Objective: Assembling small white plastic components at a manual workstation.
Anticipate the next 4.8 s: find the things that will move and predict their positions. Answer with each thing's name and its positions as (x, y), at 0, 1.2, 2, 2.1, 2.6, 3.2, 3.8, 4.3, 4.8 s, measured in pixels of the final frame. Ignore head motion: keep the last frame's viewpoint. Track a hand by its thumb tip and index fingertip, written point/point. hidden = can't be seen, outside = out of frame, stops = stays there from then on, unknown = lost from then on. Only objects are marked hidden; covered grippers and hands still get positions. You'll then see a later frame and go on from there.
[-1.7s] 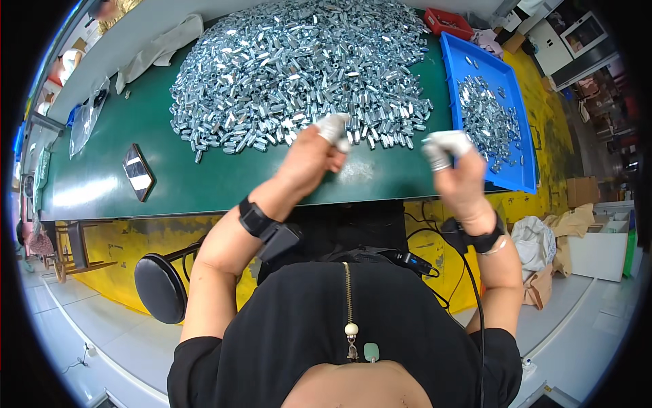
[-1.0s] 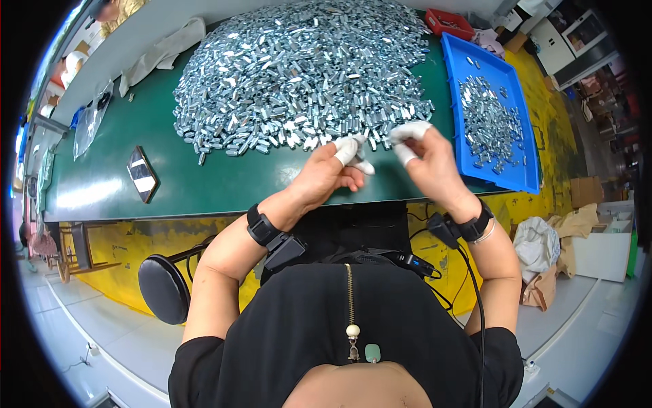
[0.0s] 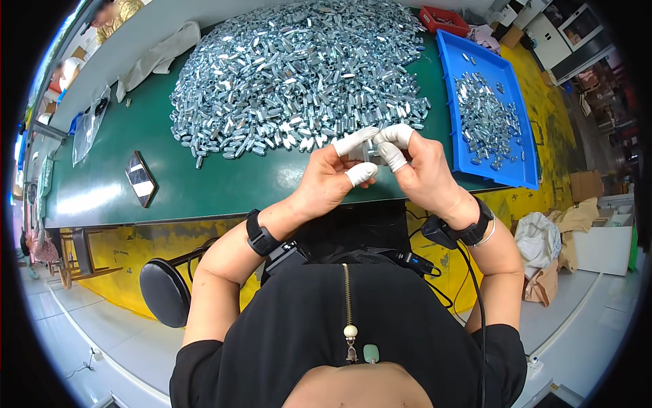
round knurled metal ring gauge: (368, 151) (353, 148) (364, 152) (362, 149) (356, 145) (362, 152) (317, 135) (362, 146) (361, 146)
silver hex standoff: hidden (383, 119) (370, 147) (368, 146) (365, 144) (371, 148) hidden hidden hidden
silver hex standoff: hidden hidden hidden hidden hidden hidden (429, 104) (366, 138) (368, 144)
left hand: (372, 170)/(376, 132) (347, 140)/(362, 140) (371, 168)/(372, 127) (370, 168)/(370, 125) (366, 168)/(367, 124) (366, 168)/(370, 126) (330, 138)/(325, 114) (359, 143)/(368, 130) (366, 161)/(368, 124)
right hand: (384, 150)/(380, 143) (387, 125)/(383, 115) (378, 153)/(376, 140) (376, 152)/(374, 139) (374, 149)/(374, 134) (372, 152)/(370, 153) (436, 105)/(438, 98) (382, 142)/(376, 129) (377, 144)/(372, 140)

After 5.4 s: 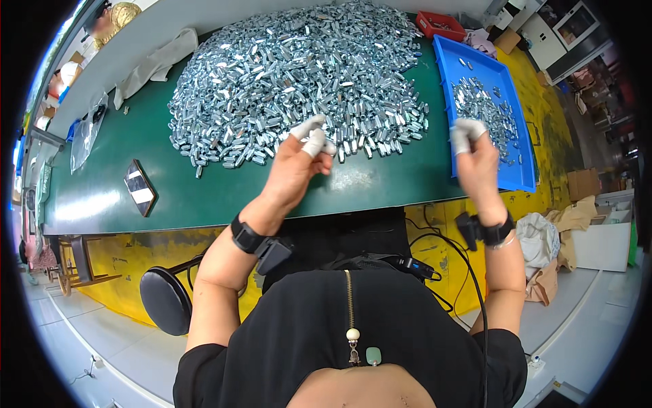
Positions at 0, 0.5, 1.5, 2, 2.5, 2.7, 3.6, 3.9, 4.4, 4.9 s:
round knurled metal ring gauge: (315, 134) (325, 143) (362, 165) (363, 173) (359, 168) (359, 169) (353, 170) (361, 167) stops
silver hex standoff: hidden (427, 122) (369, 162) (370, 170) (364, 165) (371, 173) (375, 171) (384, 168) (379, 170) (379, 171)
left hand: (325, 133)/(332, 122) (332, 149)/(335, 133) (369, 185)/(372, 146) (367, 190)/(370, 149) (363, 180)/(361, 138) (365, 189)/(366, 147) (350, 191)/(350, 145) (357, 188)/(355, 145) (355, 186)/(355, 151) (355, 176)/(353, 145)
right hand: (453, 136)/(452, 128) (429, 127)/(428, 117) (373, 160)/(375, 160) (373, 171)/(376, 178) (372, 160)/(368, 161) (386, 170)/(380, 164) (390, 177)/(387, 172) (401, 179)/(397, 163) (421, 199)/(417, 189) (407, 195)/(403, 189)

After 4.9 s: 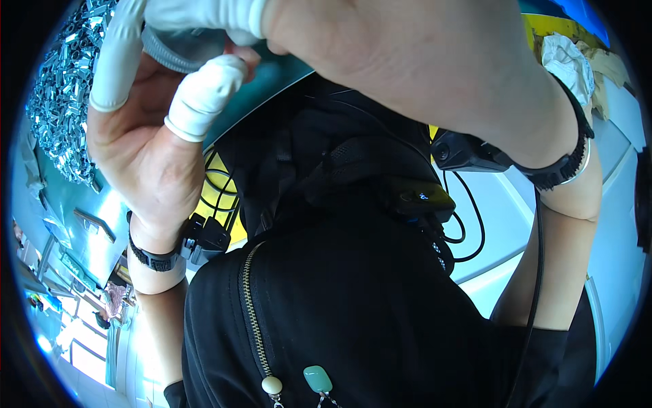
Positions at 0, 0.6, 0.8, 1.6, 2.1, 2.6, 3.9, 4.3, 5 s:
round knurled metal ring gauge: (183, 43) (176, 54) (180, 63) (105, 79) (127, 34) (79, 103) (147, 42) (113, 81) (108, 91)
silver hex standoff: (205, 28) (196, 40) (192, 44) hidden hidden hidden hidden hidden hidden
silver hex standoff: hidden hidden hidden hidden (142, 2) (72, 95) hidden hidden hidden
silver hex standoff: hidden hidden hidden hidden hidden hidden outside (100, 77) (110, 80)
left hand: (171, 82)/(141, 22) (219, 83)/outside (220, 75)/outside (114, 85)/(105, 32) (86, 48)/outside (81, 146)/(86, 29) (110, 48)/(163, 4) (88, 117)/(135, 10) (139, 124)/(105, 20)
right hand: (345, 35)/(332, 18) (178, 22)/(201, 10) (175, 26)/(194, 29) unknown

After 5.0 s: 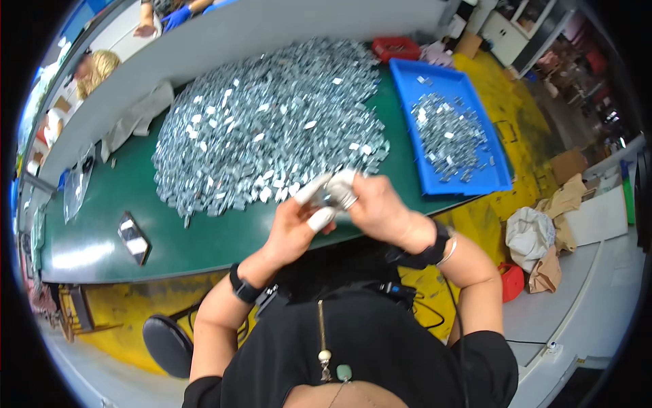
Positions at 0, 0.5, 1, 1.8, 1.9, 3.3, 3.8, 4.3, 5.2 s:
round knurled metal ring gauge: (321, 197) (319, 202) (330, 200) (282, 184) (283, 184) (326, 191) (325, 192) (326, 195) (334, 191)
left hand: (331, 213)/(329, 176) (328, 218)/(326, 183) (331, 215)/(328, 175) (302, 186)/(299, 162) (300, 186)/(295, 162) (334, 204)/(334, 170) (334, 208)/(335, 174) (336, 210)/(332, 173) (341, 201)/(343, 171)
right hand: (340, 193)/(335, 185) (338, 206)/(331, 198) (335, 183)/(344, 209) (398, 158)/(400, 152) (404, 154)/(405, 148) (342, 189)/(341, 181) (340, 195)/(338, 187) (335, 189)/(340, 189) (340, 190)/(341, 191)

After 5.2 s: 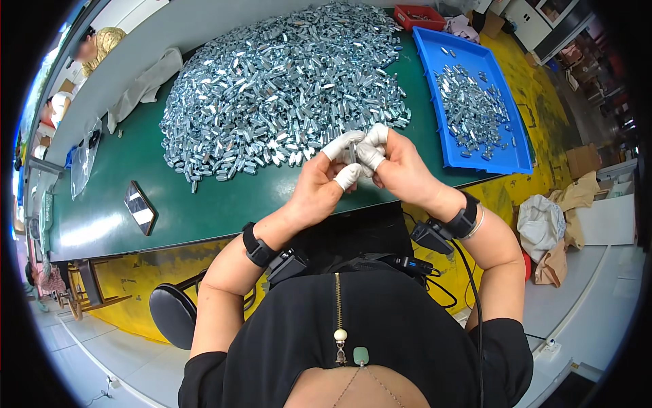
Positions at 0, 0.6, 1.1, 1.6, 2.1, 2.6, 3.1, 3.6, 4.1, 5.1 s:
round knurled metal ring gauge: (351, 154) (312, 149) (344, 153) (341, 153) (342, 161) stops
silver hex standoff: hidden (396, 121) (350, 148) (348, 154) stops
left hand: (359, 165)/(362, 133) (321, 154)/(318, 132) (335, 150)/(354, 148) (341, 155)/(354, 139) (331, 152)/(351, 144) (348, 172)/(351, 139) (347, 177)/(343, 136) stops
right hand: (359, 153)/(360, 155) (407, 121)/(404, 115) (360, 152)/(353, 139) (366, 154)/(356, 143) (361, 158)/(354, 148) (355, 160)/(355, 151) (352, 157)/(352, 148) (348, 155)/(349, 148) (347, 150)/(353, 149) (348, 151)/(353, 158)

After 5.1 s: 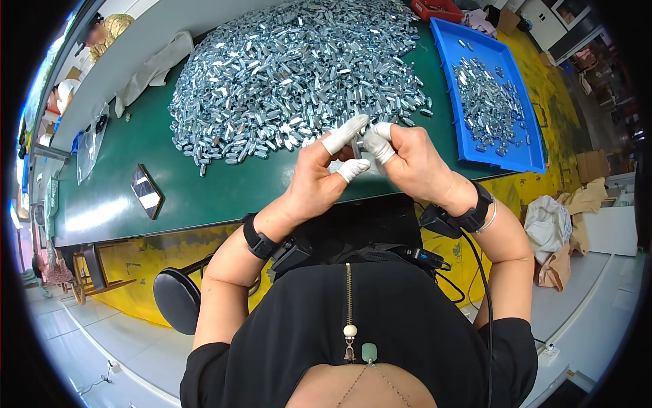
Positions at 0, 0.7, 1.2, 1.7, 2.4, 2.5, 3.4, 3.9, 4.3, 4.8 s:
round knurled metal ring gauge: (357, 146) (353, 147) (356, 153) (351, 146) (347, 153) (348, 150) (322, 124) (327, 142) (362, 133) (354, 121)
silver hex standoff: hidden hidden hidden hidden hidden hidden hidden (424, 109) (372, 133) (370, 121)
left hand: (365, 164)/(363, 120) (363, 165)/(359, 123) (365, 173)/(361, 123) (358, 169)/(357, 123) (357, 175)/(357, 126) (356, 176)/(360, 129) (328, 134)/(338, 113) (338, 144)/(339, 124) (351, 122)/(372, 121) (361, 132)/(368, 108)
right hand: (367, 137)/(371, 145) (370, 150)/(368, 144) (365, 149)/(374, 151) (366, 149)/(366, 142) (367, 156)/(362, 141) (365, 155)/(362, 140) (416, 132)/(421, 126) (425, 115)/(421, 106) (380, 130)/(370, 118) (379, 126)/(372, 114)

